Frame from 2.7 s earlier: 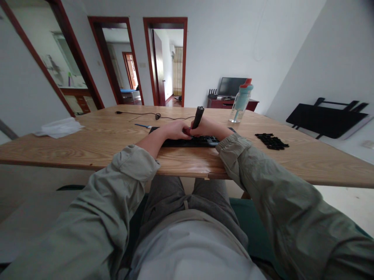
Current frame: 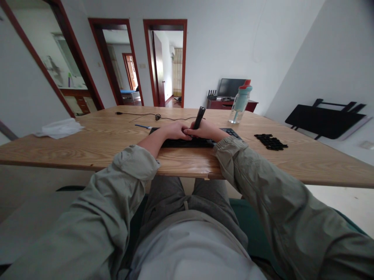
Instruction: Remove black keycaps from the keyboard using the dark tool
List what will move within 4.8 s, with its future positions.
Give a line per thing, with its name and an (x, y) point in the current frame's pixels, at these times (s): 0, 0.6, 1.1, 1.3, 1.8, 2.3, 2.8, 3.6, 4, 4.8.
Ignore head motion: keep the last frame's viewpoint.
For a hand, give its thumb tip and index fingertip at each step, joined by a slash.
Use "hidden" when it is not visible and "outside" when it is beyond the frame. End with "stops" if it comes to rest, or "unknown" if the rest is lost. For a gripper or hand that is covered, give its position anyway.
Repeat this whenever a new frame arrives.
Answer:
dark handheld tool: (199, 119) (200, 116) (200, 119) (201, 118) (203, 117) (206, 121) (210, 143) (210, 124) (202, 119) (198, 118)
right hand: (185, 132)/(192, 135) (186, 121)/(193, 130) (187, 132)/(191, 131) (186, 131)/(193, 134) (188, 125)/(193, 128) (195, 126)/(196, 129) (201, 147)/(199, 145) (196, 133)/(196, 133) (191, 131)/(193, 132) (188, 135)/(191, 135)

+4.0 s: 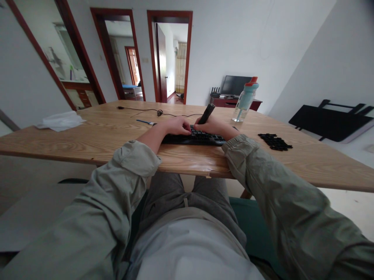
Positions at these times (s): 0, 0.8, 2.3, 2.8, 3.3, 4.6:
dark handheld tool: (205, 116) (201, 115) (201, 113) (200, 113) (199, 113) (246, 118)

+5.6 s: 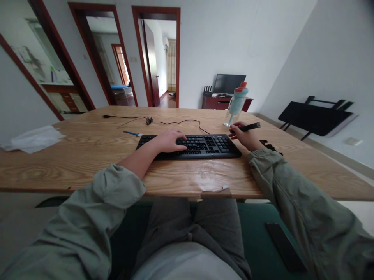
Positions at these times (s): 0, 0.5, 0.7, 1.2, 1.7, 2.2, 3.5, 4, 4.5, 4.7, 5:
dark handheld tool: (247, 128) (247, 126) (239, 126) (204, 131) (203, 138) (206, 137) (189, 166) (195, 159) (200, 145) (199, 140) (200, 142)
left hand: (187, 148)/(186, 141) (192, 147)/(193, 142) (187, 142)/(187, 138) (165, 136)/(164, 137) (166, 136)/(163, 137) (161, 133)/(158, 135) (160, 135)/(159, 136) stops
right hand: (229, 125)/(231, 127) (228, 126)/(230, 125) (222, 124)/(226, 129) (196, 132)/(193, 131) (198, 144)/(196, 139) (197, 138)/(201, 145) (185, 163)/(189, 165) (189, 158)/(193, 159) (186, 149)/(187, 149) (184, 147)/(186, 146) (182, 150)/(184, 150)

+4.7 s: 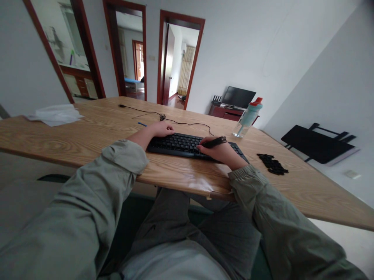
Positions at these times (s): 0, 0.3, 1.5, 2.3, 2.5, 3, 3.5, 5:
dark handheld tool: (213, 142) (214, 145) (210, 134) (209, 133) (212, 130) (209, 131) (206, 130) (216, 131)
left hand: (174, 133)/(172, 134) (175, 133)/(173, 134) (189, 147)/(194, 148) (196, 149)/(195, 147) (193, 148)/(192, 148) (190, 148)/(189, 150) (191, 149)/(190, 150) (194, 150)/(193, 146)
right hand: (198, 147)/(199, 147) (195, 150)/(196, 149) (193, 144)/(201, 146) (195, 138)/(197, 145) (199, 133)/(200, 139) (198, 141)/(199, 145) (194, 142)/(198, 144) (197, 134)/(202, 142)

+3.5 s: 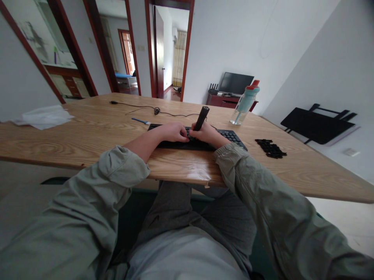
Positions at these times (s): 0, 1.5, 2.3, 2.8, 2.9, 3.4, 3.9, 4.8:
dark handheld tool: (200, 120) (210, 120) (212, 121) (206, 133) (206, 132) (205, 129) (206, 129) (222, 129)
left hand: (186, 141)/(186, 142) (190, 142)/(188, 138) (194, 126)/(195, 122) (190, 128)/(191, 126) stops
right hand: (189, 133)/(193, 135) (191, 125)/(197, 133) (225, 107)/(218, 115) (202, 135)/(202, 129) (202, 136)/(202, 130) (203, 133)/(202, 130) (205, 133)/(204, 129) (224, 129)/(222, 130)

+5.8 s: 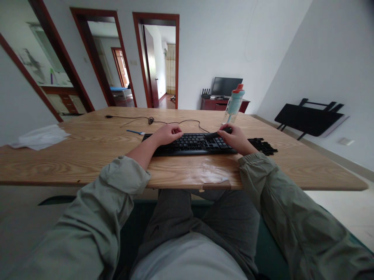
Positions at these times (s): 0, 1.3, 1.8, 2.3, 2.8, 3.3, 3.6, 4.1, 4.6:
dark handheld tool: (219, 133) (210, 127) (205, 127) (206, 127) (207, 126) (208, 137) (209, 131) (207, 126) (209, 130)
right hand: (217, 132)/(219, 131) (209, 127)/(212, 126) (203, 128)/(206, 125) (203, 127)/(207, 124) (204, 128)/(208, 125) (205, 139)/(208, 136) (207, 129)/(210, 128) (203, 127)/(207, 125) (207, 131)/(209, 128)

